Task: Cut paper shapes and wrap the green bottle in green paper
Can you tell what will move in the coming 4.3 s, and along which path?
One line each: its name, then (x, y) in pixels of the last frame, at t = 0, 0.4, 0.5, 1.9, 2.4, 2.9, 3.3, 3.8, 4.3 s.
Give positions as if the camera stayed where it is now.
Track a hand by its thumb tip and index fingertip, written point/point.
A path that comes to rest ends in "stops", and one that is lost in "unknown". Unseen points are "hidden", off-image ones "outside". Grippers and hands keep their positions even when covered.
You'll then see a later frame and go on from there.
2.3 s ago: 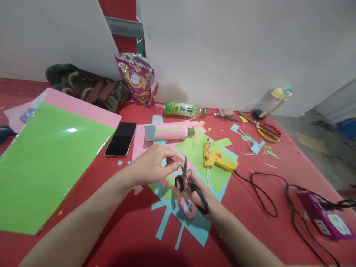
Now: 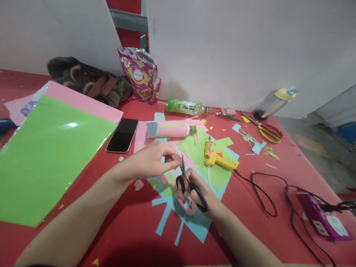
black-handled scissors: (185, 177) (184, 177) (184, 176) (205, 167) (207, 166) (188, 173) stops
small pink and green paper piece: (181, 162) (180, 160) (181, 160) (190, 172) (191, 168) (185, 152) (186, 156) stops
left hand: (179, 162)/(175, 169) (178, 161)/(174, 168) (179, 159)/(173, 166) (187, 177)/(179, 182) (187, 169)/(181, 178) (182, 152)/(176, 161) (183, 156)/(178, 164) stops
right hand: (194, 194)/(188, 185) (190, 192)/(188, 182) (191, 193)/(187, 182) (191, 173)/(206, 171) (193, 171)/(206, 170) (192, 187)/(190, 180) (195, 187)/(190, 181) (196, 187)/(190, 181) (196, 184)/(190, 180)

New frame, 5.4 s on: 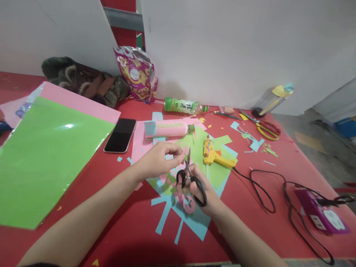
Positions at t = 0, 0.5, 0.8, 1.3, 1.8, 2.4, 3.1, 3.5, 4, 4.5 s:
left hand: (183, 157)/(176, 164) (183, 157)/(174, 165) (182, 157)/(172, 165) (183, 157)/(177, 165) (184, 158)/(177, 166) (187, 160)/(184, 168) (186, 161)/(184, 172) stops
right hand: (193, 184)/(190, 180) (192, 183)/(189, 179) (191, 183)/(189, 178) (192, 183)/(190, 178) (194, 181)/(191, 177) (195, 180)/(191, 177) (194, 181)/(192, 178) (191, 179)/(191, 178) (189, 180)/(190, 178) (187, 179)/(191, 178)

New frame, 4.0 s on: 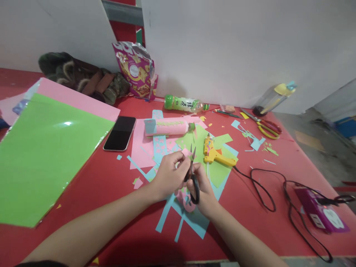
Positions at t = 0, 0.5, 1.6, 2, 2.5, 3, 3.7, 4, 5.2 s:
black-handled scissors: (191, 167) (191, 168) (207, 163) (204, 165) (212, 164) (213, 164) (198, 165) (188, 169) (187, 171)
small pink and green paper piece: (186, 154) (186, 153) (191, 166) (191, 172) (198, 165) (198, 164) (188, 151) (185, 147) (186, 155)
left hand: (188, 158)/(184, 170) (189, 159)/(184, 170) (188, 169)/(177, 172) (183, 177)/(176, 179) (196, 169)/(189, 179) (193, 165)/(190, 176) (183, 154)/(178, 164) (181, 149)/(177, 160) (181, 157)/(172, 164)
right hand: (190, 179)/(191, 176) (187, 178)/(191, 176) (193, 170)/(204, 166) (190, 173)/(203, 168) (198, 167)/(212, 166) (199, 166)/(212, 166) (192, 173)/(197, 171) (191, 181)/(191, 176) (192, 183)/(189, 178)

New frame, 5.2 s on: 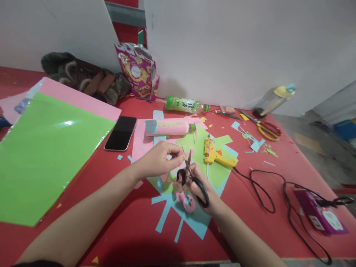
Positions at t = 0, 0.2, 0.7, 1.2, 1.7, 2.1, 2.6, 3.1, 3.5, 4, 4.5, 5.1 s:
black-handled scissors: (188, 171) (188, 172) (186, 173) (186, 172) (186, 173) (185, 175) (186, 175) (186, 175) (186, 174) (207, 163) (209, 162) (206, 164)
small pink and green paper piece: (186, 156) (186, 156) (184, 158) (185, 158) (184, 158) (182, 159) (182, 158) (182, 158) (184, 157) (193, 164) (196, 168) (192, 170)
left hand: (181, 158)/(173, 164) (182, 157)/(173, 165) (180, 158)/(172, 166) (180, 159)/(168, 167) (180, 160)/(168, 168) (181, 160)/(166, 167) (181, 162)/(165, 167) (181, 161)/(165, 165) (182, 160)/(170, 167) (188, 166)/(178, 175) (194, 170)/(183, 179) (189, 172)/(182, 180)
right hand: (193, 184)/(190, 178) (192, 184)/(189, 179) (191, 184)/(189, 180) (190, 186)/(189, 180) (189, 188)/(189, 181) (189, 190)/(190, 182) (189, 189)/(190, 181) (189, 189)/(190, 181) (190, 187)/(189, 179) (193, 170)/(204, 168) (195, 170)/(207, 166) (191, 172)/(205, 168)

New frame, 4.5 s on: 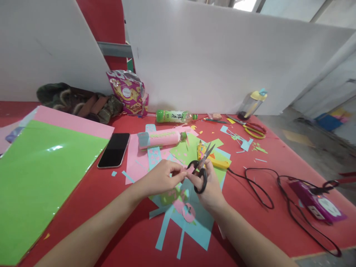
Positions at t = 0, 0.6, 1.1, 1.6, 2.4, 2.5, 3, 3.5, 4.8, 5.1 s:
black-handled scissors: (200, 164) (197, 166) (183, 172) (180, 175) (180, 176) (179, 177) (179, 177) (181, 174) (184, 171) (184, 172)
small pink and green paper piece: (189, 171) (185, 174) (172, 151) (175, 162) (177, 166) (177, 166) (177, 165) (180, 161) (183, 158) (183, 158)
left hand: (187, 173)/(178, 184) (183, 176)/(177, 186) (170, 153)/(164, 163) (174, 162)/(169, 171) (175, 166)/(168, 175) (175, 166)/(168, 176) (173, 167)/(166, 176) (178, 165)/(173, 174) (182, 163)/(179, 175) (182, 162)/(179, 173)
right hand: (187, 173)/(199, 168) (184, 176)/(198, 170) (184, 182)/(186, 177) (185, 190)/(185, 182) (186, 192)/(184, 182) (185, 191)/(183, 182) (183, 190)/(183, 184) (185, 186)/(185, 181) (186, 181)/(188, 180) (185, 180)/(188, 179)

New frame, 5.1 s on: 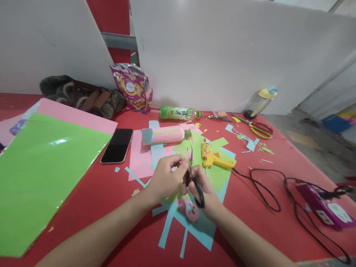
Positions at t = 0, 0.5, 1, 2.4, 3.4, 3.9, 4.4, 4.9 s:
black-handled scissors: (190, 171) (189, 171) (189, 171) (183, 179) (196, 171) (208, 165) (208, 165) (205, 166)
small pink and green paper piece: (189, 156) (189, 157) (188, 157) (174, 160) (185, 183) (191, 169) (192, 171) (190, 175)
left hand: (188, 161)/(184, 172) (187, 161)/(186, 172) (186, 160)/(182, 171) (175, 164)/(164, 172) (181, 183)/(172, 190) (190, 176)/(184, 183) (192, 174)/(183, 184) (186, 179)/(177, 188)
right hand: (192, 181)/(194, 179) (188, 182)/(193, 178) (188, 183)/(193, 180) (176, 191)/(190, 186) (182, 188)/(196, 177) (194, 172)/(206, 170) (193, 172)/(207, 170) (190, 174)/(204, 171)

